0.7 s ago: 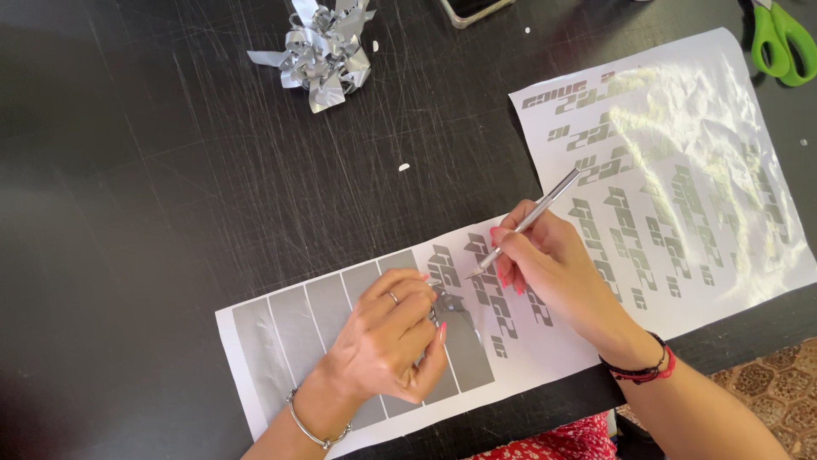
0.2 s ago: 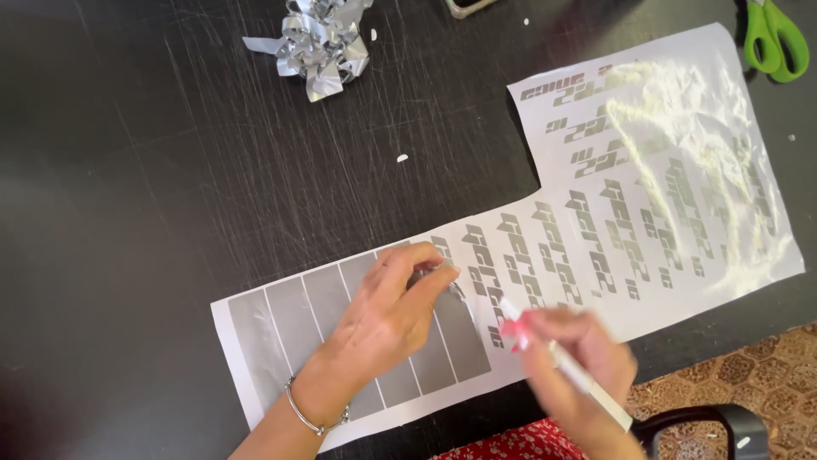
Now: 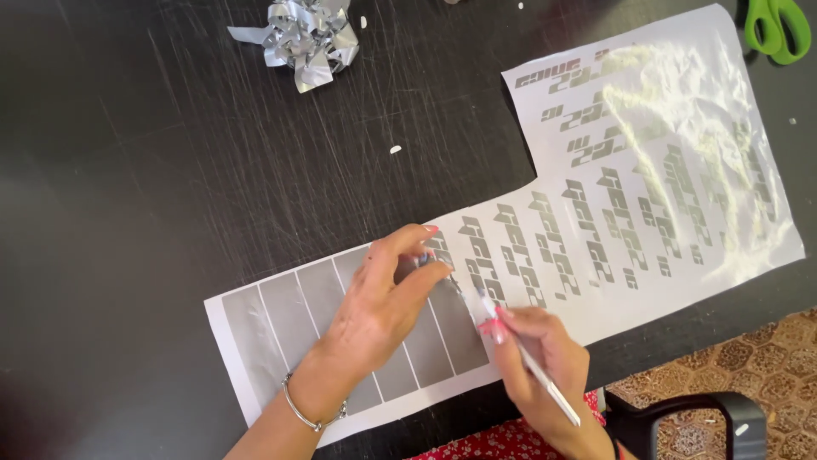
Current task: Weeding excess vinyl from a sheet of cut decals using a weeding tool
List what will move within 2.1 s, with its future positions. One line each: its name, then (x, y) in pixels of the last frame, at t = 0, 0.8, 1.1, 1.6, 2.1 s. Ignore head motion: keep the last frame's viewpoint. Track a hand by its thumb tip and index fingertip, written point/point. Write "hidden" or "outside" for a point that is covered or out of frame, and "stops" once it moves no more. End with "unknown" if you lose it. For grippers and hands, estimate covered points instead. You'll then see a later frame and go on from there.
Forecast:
silver weeding knife: (530, 360) (508, 362) (501, 352) (486, 357) (482, 356)
small strip of excess silver vinyl: (428, 262) (436, 262) (439, 257) (444, 265) (446, 268)
left hand: (423, 268)/(444, 266) (413, 266)/(460, 260) (411, 270)/(460, 266) (433, 268)/(456, 279) (427, 273)/(450, 288)
right hand: (497, 331)/(496, 316) (478, 327)/(482, 323) (475, 317)/(481, 316) (467, 316)/(471, 319) (470, 315)/(470, 321)

